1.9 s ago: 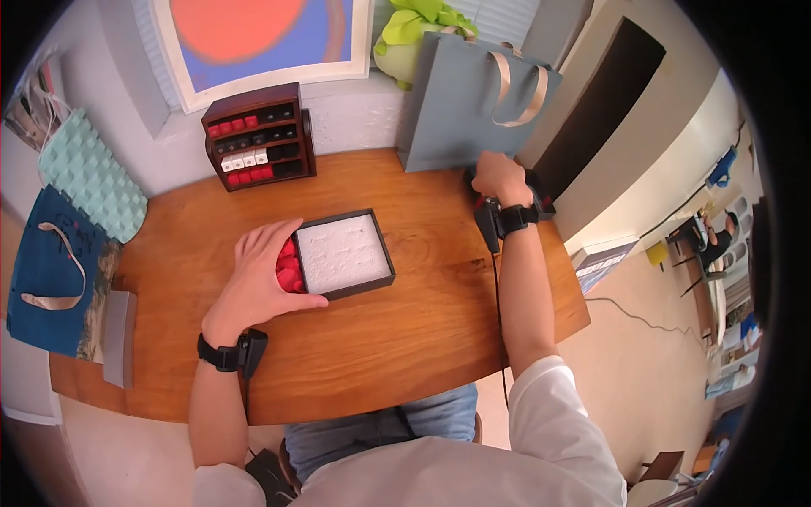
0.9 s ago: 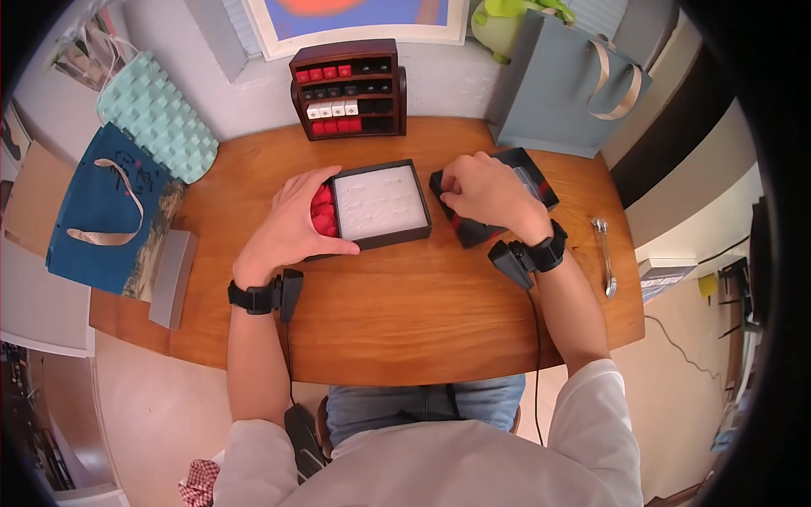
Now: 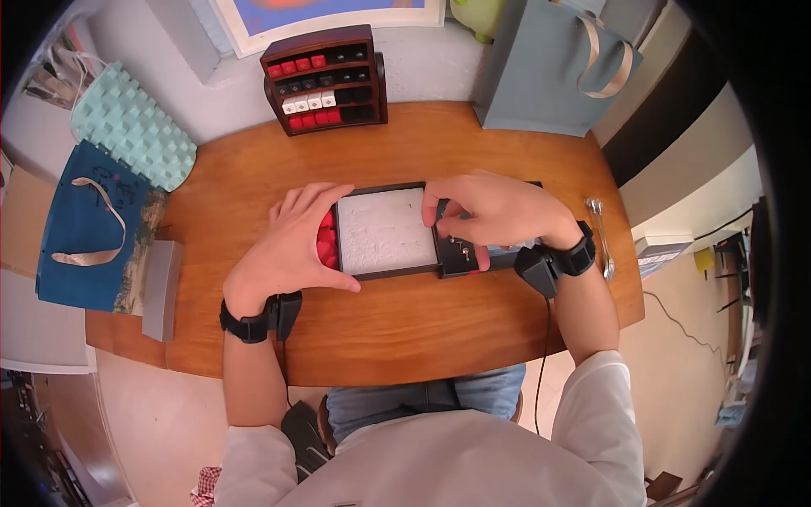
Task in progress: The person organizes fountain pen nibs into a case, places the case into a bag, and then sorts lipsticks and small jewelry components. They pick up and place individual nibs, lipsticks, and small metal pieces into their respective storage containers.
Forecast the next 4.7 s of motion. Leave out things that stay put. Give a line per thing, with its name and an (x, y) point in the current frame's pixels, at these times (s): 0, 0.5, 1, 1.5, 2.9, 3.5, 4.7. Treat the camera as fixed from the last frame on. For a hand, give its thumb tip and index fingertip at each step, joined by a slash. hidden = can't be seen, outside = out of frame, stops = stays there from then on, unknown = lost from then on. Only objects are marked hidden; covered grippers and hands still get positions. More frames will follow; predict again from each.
small stud earring: hidden hidden hidden (455, 233) (421, 204) (410, 209) (412, 212)
left hand: (353, 287)/(349, 189) (368, 241)/(349, 170) (414, 204)/(407, 205) (394, 217)/(397, 214) (370, 214)/(367, 208) (376, 229)/(372, 227) (376, 229)/(370, 227)
right hand: (451, 226)/(441, 221) (483, 216)/(476, 207) (473, 229)/(469, 223) (470, 239)/(465, 230) (434, 206)/(428, 200) (425, 206)/(419, 202) (428, 209)/(426, 206)

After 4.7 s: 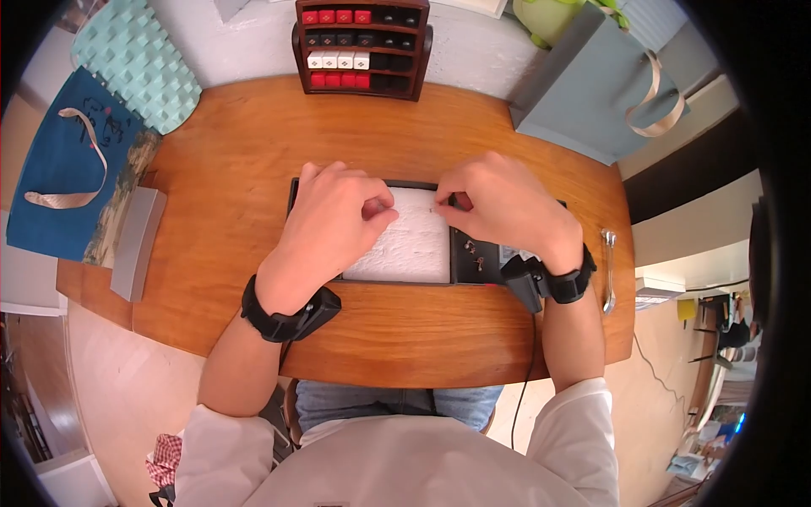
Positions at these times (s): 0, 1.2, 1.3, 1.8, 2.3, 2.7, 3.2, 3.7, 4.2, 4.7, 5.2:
right hand: (454, 205)/(451, 201) (486, 236)/(479, 233) (489, 229)/(480, 226) (481, 222)/(474, 221) (485, 219)/(478, 218) (474, 224)/(468, 222) (476, 228)/(474, 224) (471, 230)/(468, 224) (481, 233)/(474, 226) (480, 231)/(473, 224) (493, 219)/(484, 212)

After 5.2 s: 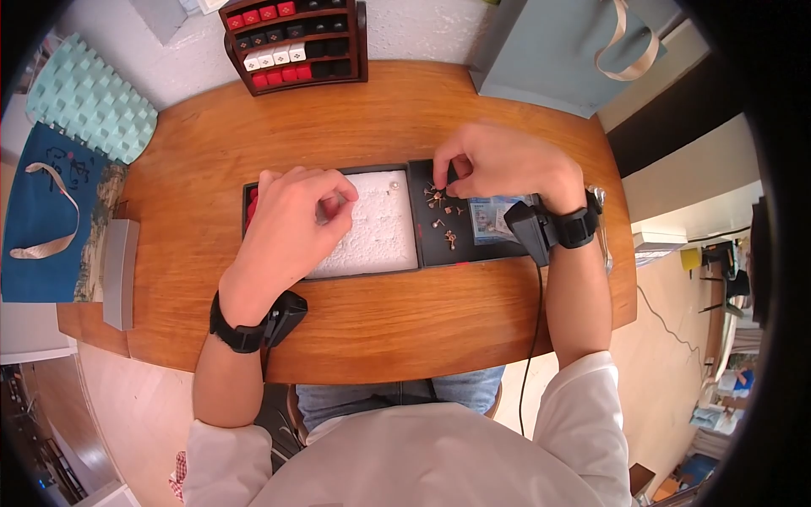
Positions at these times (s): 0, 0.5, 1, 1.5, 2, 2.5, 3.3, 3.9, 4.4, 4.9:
right hand: (457, 191)/(448, 185) (456, 191)/(447, 188) (443, 201)/(443, 192) (454, 203)/(452, 199) (452, 195)/(458, 190) (463, 188)/(459, 183) (450, 193)/(452, 191) (463, 196)/(463, 191) (467, 192)/(468, 196) (459, 188)/(462, 198)

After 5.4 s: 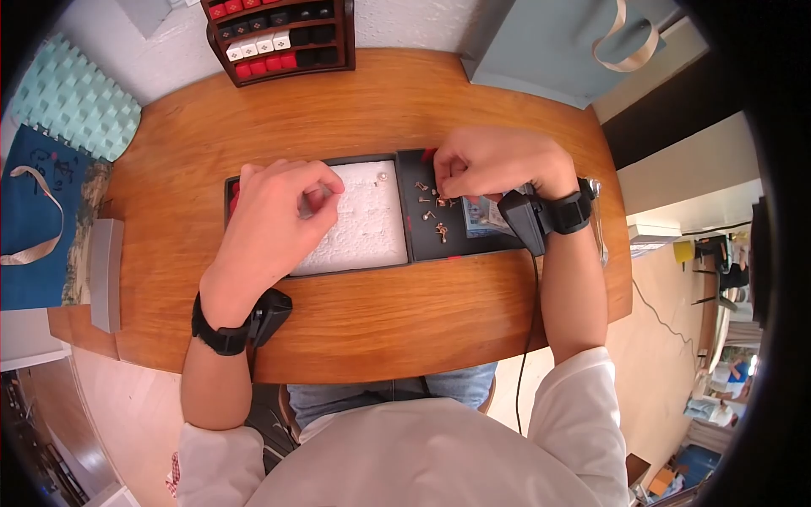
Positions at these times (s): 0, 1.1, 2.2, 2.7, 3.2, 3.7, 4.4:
small stud earring: hidden (444, 205) (361, 182) (366, 172) stops
left hand: (332, 204)/(332, 197) (332, 205)/(332, 198) (351, 191)/(349, 179) (363, 189)/(359, 180) (346, 200)/(351, 192) stops
right hand: (448, 191)/(459, 195) (461, 204)/(457, 201) (393, 186)/(373, 173) (390, 174)/(378, 162) (393, 173)/(383, 164) (387, 173)/(379, 165) (386, 174)/(377, 167)

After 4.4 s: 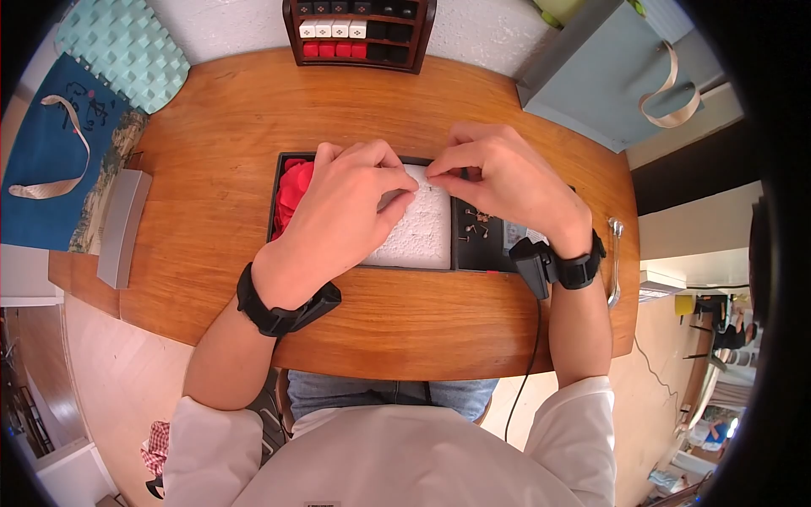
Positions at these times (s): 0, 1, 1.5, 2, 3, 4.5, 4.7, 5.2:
small stud earring: hidden hidden hidden hidden (484, 207) (425, 187) stops
right hand: (446, 182)/(438, 173) (458, 189)/(446, 180) (515, 177)/(502, 170) (495, 221)/(489, 207) (493, 218)/(490, 205) (443, 197)/(438, 188) stops

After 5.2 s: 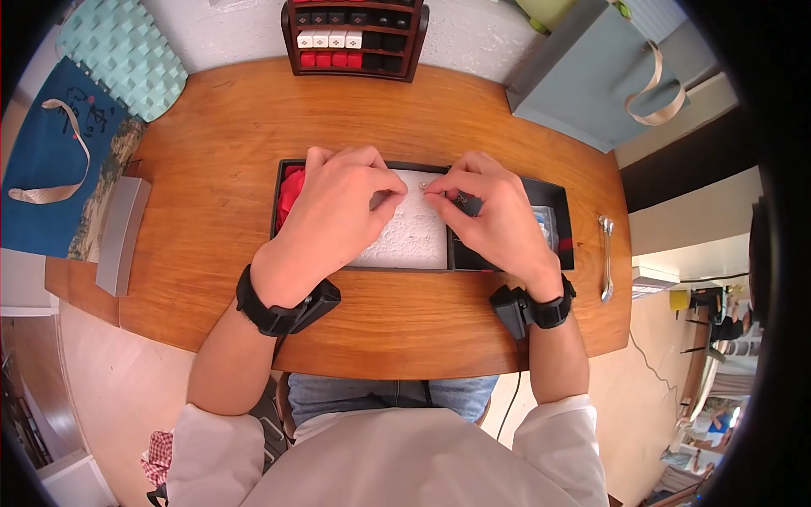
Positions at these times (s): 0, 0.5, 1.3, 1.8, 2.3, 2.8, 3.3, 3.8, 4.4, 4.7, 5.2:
small stud earring: hidden hidden (461, 191) (464, 192) (459, 191) (430, 193) (433, 196) (431, 193) (431, 193) (430, 195) hidden
left hand: (395, 199)/(397, 195) (402, 200)/(406, 196) (450, 182)/(455, 174) (450, 194)/(459, 177) (444, 197)/(452, 172) (414, 196)/(418, 187) (418, 204)/(426, 195) (420, 202)/(422, 196) (420, 201)/(421, 196) (419, 203)/(421, 195) (424, 218)/(436, 205)
right hand: (440, 202)/(435, 192) (455, 201)/(449, 189) (473, 206)/(472, 194) (469, 206)/(472, 183) (464, 209)/(466, 186) (456, 202)/(451, 186) (446, 205)/(443, 193) (448, 207)/(446, 194) (449, 203)/(446, 192) (447, 207)/(442, 195) (475, 199)/(474, 184)

